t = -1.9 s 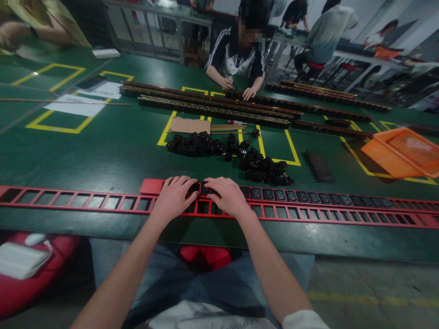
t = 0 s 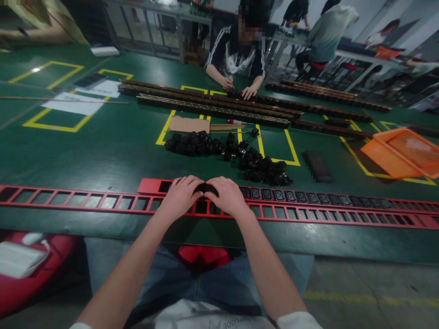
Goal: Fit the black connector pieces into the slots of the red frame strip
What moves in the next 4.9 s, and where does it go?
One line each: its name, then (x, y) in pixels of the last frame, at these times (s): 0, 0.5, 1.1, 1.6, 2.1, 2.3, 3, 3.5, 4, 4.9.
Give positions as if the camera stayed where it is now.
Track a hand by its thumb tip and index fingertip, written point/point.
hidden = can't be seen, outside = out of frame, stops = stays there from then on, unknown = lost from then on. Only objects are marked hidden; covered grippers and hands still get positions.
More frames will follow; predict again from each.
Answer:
black square connector piece: (205, 188) (205, 190) (207, 190) (223, 192) stops
left hand: (201, 192)/(205, 184) (201, 192)/(204, 184) (200, 193)/(203, 184) (184, 188)/(185, 181) stops
right hand: (206, 194)/(205, 185) (206, 195)/(207, 186) (206, 196)/(207, 186) (222, 196)/(221, 187) (216, 195)/(218, 187) (218, 196)/(219, 186) (223, 210)/(223, 193) (227, 208)/(229, 193) (245, 193)/(250, 205) (238, 169)/(246, 189)

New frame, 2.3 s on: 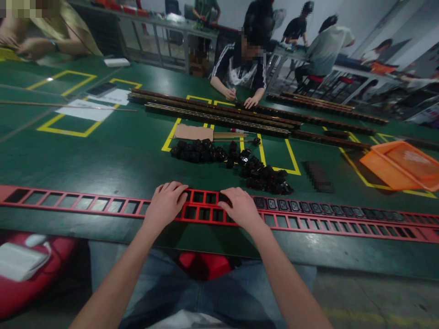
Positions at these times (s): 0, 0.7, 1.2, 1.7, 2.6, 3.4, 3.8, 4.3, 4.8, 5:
right hand: (221, 202)/(221, 193) (225, 217)/(225, 199) (229, 215)/(232, 200) (247, 200)/(252, 212) (242, 177)/(248, 196) (212, 177)/(223, 190) (222, 160)/(224, 153) (220, 164)/(219, 150) (217, 166)/(209, 154) (214, 167)/(210, 162)

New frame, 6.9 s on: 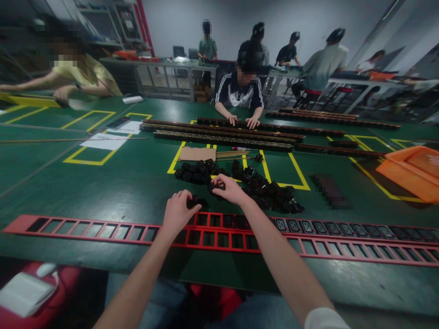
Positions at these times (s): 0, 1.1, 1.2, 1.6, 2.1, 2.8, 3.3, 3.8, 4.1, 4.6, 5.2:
black square connector piece: (191, 202) (203, 215) (203, 216) (206, 217) (207, 220) stops
black square connector piece: (217, 187) (215, 210) (217, 211) (219, 216) (219, 218) stops
left hand: (197, 205)/(191, 201) (207, 220)/(212, 202) (208, 222)/(213, 203) (209, 224)/(214, 208) (208, 226)/(217, 212) (208, 226)/(216, 214) (211, 226)/(217, 214) stops
right hand: (213, 191)/(215, 186) (210, 217)/(216, 214) (211, 219)/(217, 216) (214, 223)/(212, 213) (215, 226)/(213, 212) (215, 227)/(214, 213) stops

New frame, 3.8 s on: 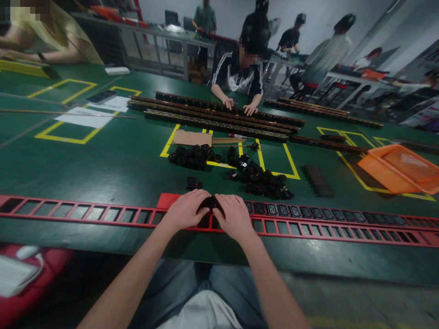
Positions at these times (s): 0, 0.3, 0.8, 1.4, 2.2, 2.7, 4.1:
black square connector piece: (193, 184) (193, 184) (193, 184) (193, 184) (193, 184) hidden (190, 197)
left hand: (207, 208)/(213, 199) (207, 208)/(213, 200) (207, 207)/(214, 200) (208, 207)/(214, 199) (207, 207)/(214, 199) (201, 196)/(206, 186) (187, 197)/(198, 188)

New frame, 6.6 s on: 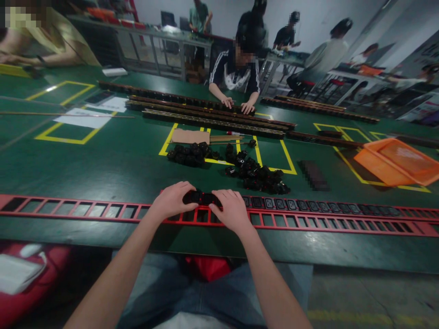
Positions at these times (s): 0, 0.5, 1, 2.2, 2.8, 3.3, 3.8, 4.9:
black square connector piece: (193, 196) (191, 197) (191, 197) (191, 197) (191, 197) (198, 198) (206, 198) (206, 200)
left hand: (195, 204)/(196, 194) (196, 204)/(196, 194) (198, 206)/(197, 193) (197, 201)/(198, 195) (197, 202)/(198, 194) (202, 203)/(204, 193) (207, 203)/(210, 192) (202, 186)/(207, 182)

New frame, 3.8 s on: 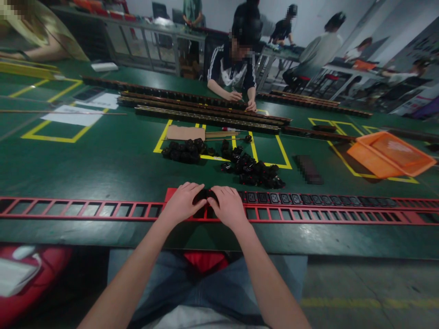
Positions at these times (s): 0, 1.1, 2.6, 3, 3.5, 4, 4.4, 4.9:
black square connector piece: hidden hidden (187, 169) (186, 170) (169, 179) (183, 180) (191, 184) (188, 193)
left hand: (203, 200)/(206, 188) (198, 182)/(202, 178) (187, 170)/(193, 163) (190, 175)/(189, 163) (162, 171)/(178, 174) (182, 182)/(183, 172) (188, 187)/(193, 175) (186, 197)/(195, 185)

